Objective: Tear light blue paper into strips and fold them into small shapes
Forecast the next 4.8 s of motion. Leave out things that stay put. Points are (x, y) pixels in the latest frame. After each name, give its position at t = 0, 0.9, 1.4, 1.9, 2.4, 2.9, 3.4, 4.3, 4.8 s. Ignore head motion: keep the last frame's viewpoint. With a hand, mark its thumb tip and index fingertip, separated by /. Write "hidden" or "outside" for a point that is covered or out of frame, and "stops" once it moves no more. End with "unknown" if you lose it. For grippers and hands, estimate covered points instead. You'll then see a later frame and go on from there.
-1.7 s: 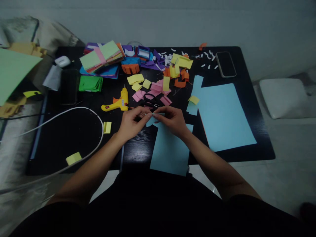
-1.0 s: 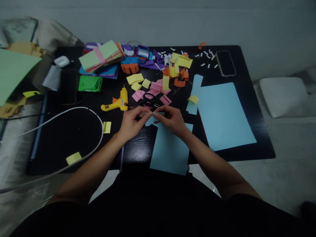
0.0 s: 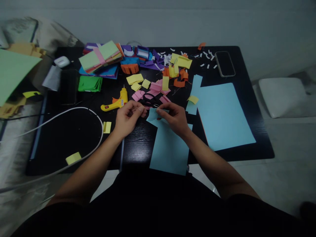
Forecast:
small light blue paper piece: (153, 113) (150, 118) (151, 111) (150, 112) (148, 116) (147, 117) (147, 115) (151, 113) (150, 115)
left hand: (146, 107)/(145, 110) (152, 112)/(150, 113) (149, 113)/(146, 113) (152, 114)/(148, 112) (151, 113)/(150, 111) (149, 114)/(150, 113) (149, 113)/(149, 112) (148, 110)/(147, 111) (152, 113)/(148, 113)
right hand: (155, 111)/(157, 111) (152, 115)/(154, 113) (153, 113)/(157, 107) (151, 114)/(153, 113) (152, 114)/(154, 112) (154, 113)/(153, 112) (151, 116)/(153, 113) stops

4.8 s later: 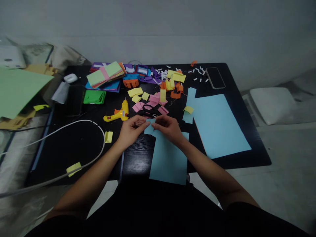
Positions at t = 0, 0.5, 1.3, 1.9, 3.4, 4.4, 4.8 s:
small light blue paper piece: (150, 125) (150, 127) (151, 124) (151, 123) (150, 126) (150, 119) (149, 121)
left hand: (151, 123)/(147, 123) (149, 124)/(148, 123) (150, 124)/(150, 123) (152, 124)/(150, 123) (150, 123)/(151, 124) (149, 123)/(143, 118) (148, 124)/(149, 114)

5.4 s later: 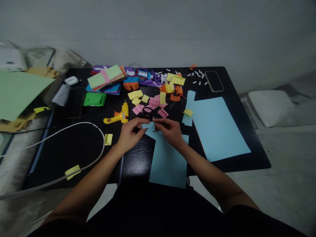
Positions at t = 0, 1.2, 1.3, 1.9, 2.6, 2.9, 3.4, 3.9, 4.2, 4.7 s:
left hand: (146, 127)/(149, 123) (147, 128)/(151, 125) (147, 128)/(151, 125) (148, 126)/(148, 125) (149, 125)/(148, 124) (149, 126)/(148, 124) (148, 127)/(148, 123) (147, 127)/(148, 124) (149, 130)/(149, 123) (153, 126)/(150, 126)
right hand: (154, 124)/(151, 120) (151, 127)/(152, 122) (151, 128)/(152, 122) (151, 129)/(153, 122) (151, 128)/(152, 124) (150, 129)/(151, 127) (150, 129)/(151, 128) (149, 129)/(151, 128) (151, 128)/(152, 127) (152, 127)/(152, 127)

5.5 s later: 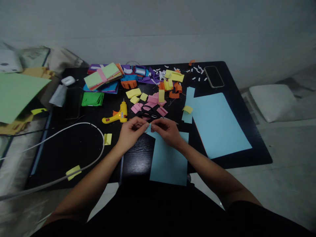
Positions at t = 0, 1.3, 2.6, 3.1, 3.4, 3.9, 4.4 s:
left hand: (150, 124)/(147, 126) (149, 122)/(147, 122) (147, 120)/(147, 125) (146, 123)/(146, 128) (146, 122)/(145, 129) (146, 123)/(149, 120) (144, 123)/(148, 125)
right hand: (150, 126)/(150, 126) (149, 128)/(150, 123) (151, 124)/(150, 120) (150, 125)/(150, 122) (150, 126)/(149, 123) (153, 125)/(149, 119) (150, 128)/(149, 119)

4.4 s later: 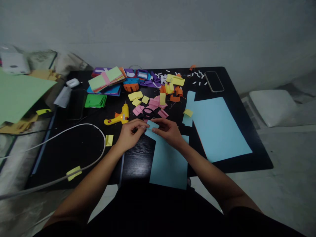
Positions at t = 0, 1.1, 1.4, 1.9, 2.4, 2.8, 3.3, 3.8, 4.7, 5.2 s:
left hand: (145, 126)/(150, 127) (147, 128)/(146, 125) (147, 128)/(148, 127) (148, 129)/(147, 122) (146, 125)/(146, 122) (149, 127)/(148, 125) (148, 128)/(149, 121) (150, 129)/(153, 128) (147, 132)/(153, 131) (148, 132)/(153, 131)
right hand: (151, 131)/(151, 122) (150, 131)/(150, 132) (151, 130)/(151, 127) (151, 128)/(152, 126) (150, 129)/(151, 123) (150, 129)/(151, 126) (153, 125)/(155, 123) (152, 126)/(154, 125) stops

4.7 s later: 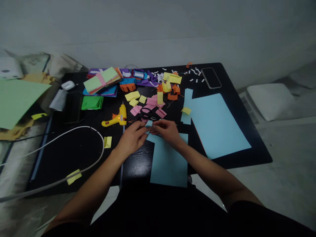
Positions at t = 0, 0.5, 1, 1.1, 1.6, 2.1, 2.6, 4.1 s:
left hand: (146, 132)/(151, 130) (146, 132)/(152, 130) (146, 132)/(152, 131) (146, 132)/(152, 131) (146, 132)/(152, 130) (149, 127)/(147, 122) (148, 128)/(146, 124) (150, 126)/(148, 127)

